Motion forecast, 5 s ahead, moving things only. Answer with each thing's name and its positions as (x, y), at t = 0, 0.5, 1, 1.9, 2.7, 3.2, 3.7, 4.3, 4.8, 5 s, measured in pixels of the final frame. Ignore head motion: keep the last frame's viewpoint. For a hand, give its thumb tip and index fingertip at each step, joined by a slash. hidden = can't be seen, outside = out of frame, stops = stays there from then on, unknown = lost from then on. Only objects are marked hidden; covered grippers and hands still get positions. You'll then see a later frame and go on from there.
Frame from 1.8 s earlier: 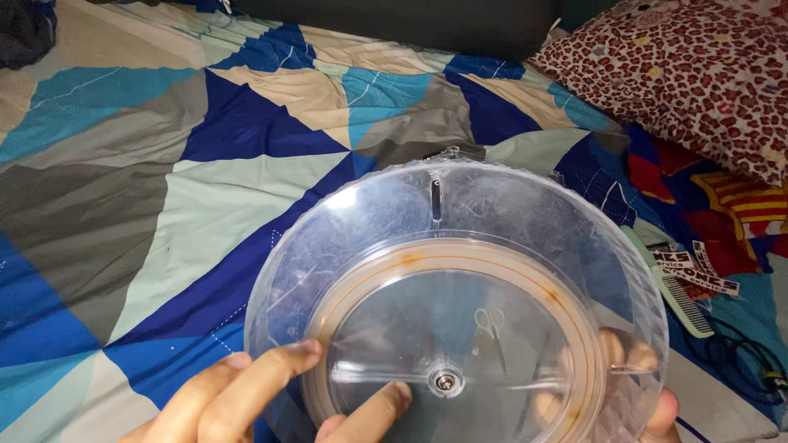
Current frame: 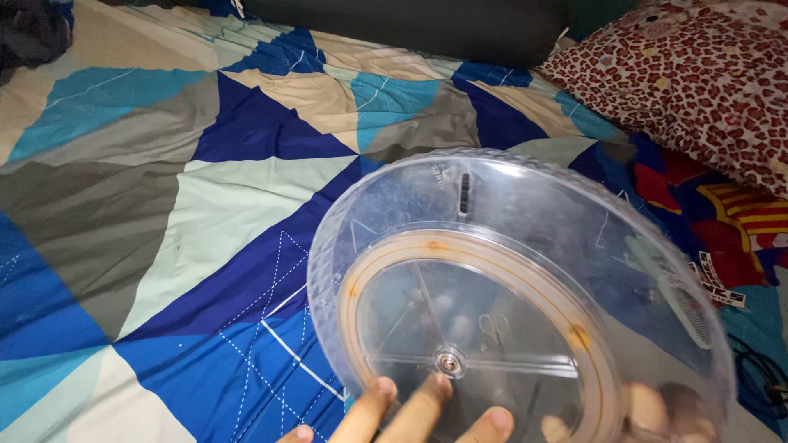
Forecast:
round clear plastic turntable base: (480, 351) (494, 363) (517, 344) (364, 265) (340, 224) (332, 253) (353, 240) (334, 252) (337, 282) (339, 284)
left hand: (487, 434)/(492, 401) (459, 428)/(478, 407) (444, 415)/(446, 393) (300, 325)/(326, 260) (319, 298)/(300, 242) (328, 299)/(294, 234) (374, 328)/(317, 256) (202, 266)/(243, 268) (277, 308)/(260, 296) (270, 310)/(248, 289)
right hand: (672, 416)/(655, 392) (651, 428)/(635, 406) (598, 437)/(573, 415) (423, 364)/(406, 336) (462, 261)/(452, 235) (453, 279)/(442, 255) (465, 278)/(458, 252) (358, 332)/(341, 307) (353, 365)/(332, 352) (354, 377)/(339, 344)

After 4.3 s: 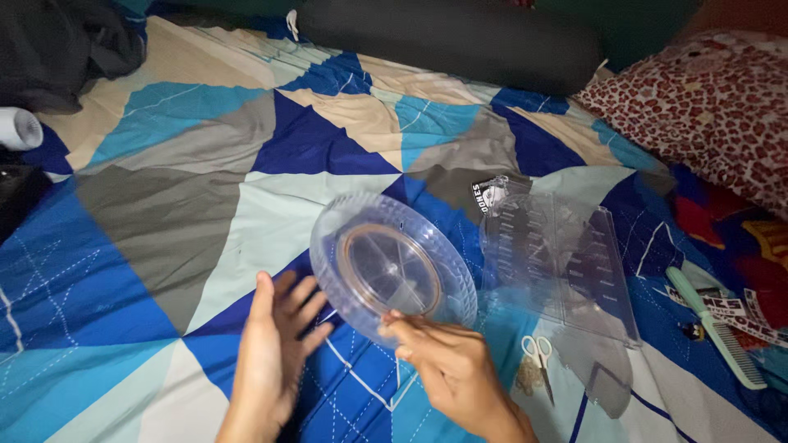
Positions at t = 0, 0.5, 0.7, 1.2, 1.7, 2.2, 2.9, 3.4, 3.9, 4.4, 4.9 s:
round clear plastic turntable base: (393, 269) (383, 297) (381, 299) (380, 309) (385, 297) stops
clear slotted plastic divider panel: (557, 265) (557, 265) (557, 265) (557, 265) (540, 264) (544, 257) (430, 229) (338, 168) (140, 164) (170, 177) (346, 177)
clear slotted plastic divider panel: (560, 268) (560, 268) (560, 268) (560, 268) (543, 268) (547, 262) (442, 234) (469, 231) (477, 207) (529, 164) (534, 188)
left hand: (266, 274)/(295, 277) (321, 318)/(304, 305) (315, 320)/(295, 298) (405, 317)/(392, 281) (468, 266)/(447, 245) (458, 277)/(453, 246) (338, 265)/(341, 227) (241, 237)/(251, 199) (150, 243)/(125, 227) (150, 242)/(132, 228) (243, 232)/(250, 193)
right hand: (410, 348)/(396, 323) (398, 380)/(378, 365) (401, 392)/(387, 358) (638, 321)/(667, 314) (592, 325)/(594, 316) (608, 324)/(606, 310) (533, 302)/(531, 270) (550, 290)/(553, 252) (575, 245)/(576, 209) (594, 235)/(585, 211) (617, 248)/(609, 215)

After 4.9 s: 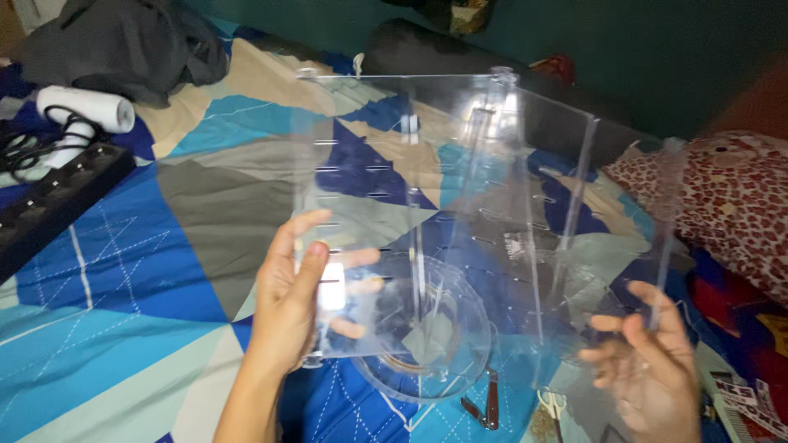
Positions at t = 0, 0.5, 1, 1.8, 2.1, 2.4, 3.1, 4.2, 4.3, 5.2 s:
clear slotted plastic divider panel: (410, 215) (389, 194) (397, 188) (272, 189) (286, 188) (304, 190) (357, 212) (384, 226) (383, 224) (415, 214)
clear slotted plastic divider panel: (564, 252) (574, 257) (602, 254) (521, 302) (515, 295) (498, 281) (484, 255) (461, 226) (459, 224) (450, 218)
left hand: (317, 246)/(323, 214) (370, 295)/(315, 193) (355, 291)/(293, 185) (293, 243)/(214, 202) (313, 245)/(230, 197) (330, 254)/(250, 198) (376, 274)/(309, 211) (407, 299)/(345, 224) (407, 300)/(346, 227) (384, 292)/(373, 254)
right hand: (638, 322)/(632, 290) (644, 319)/(641, 290) (672, 319)/(675, 285) (626, 296)/(607, 264) (617, 296)/(594, 256) (591, 284)/(574, 249) (554, 268)/(540, 237) (524, 241)/(514, 209) (520, 240)/(512, 208) (502, 277)/(516, 248)

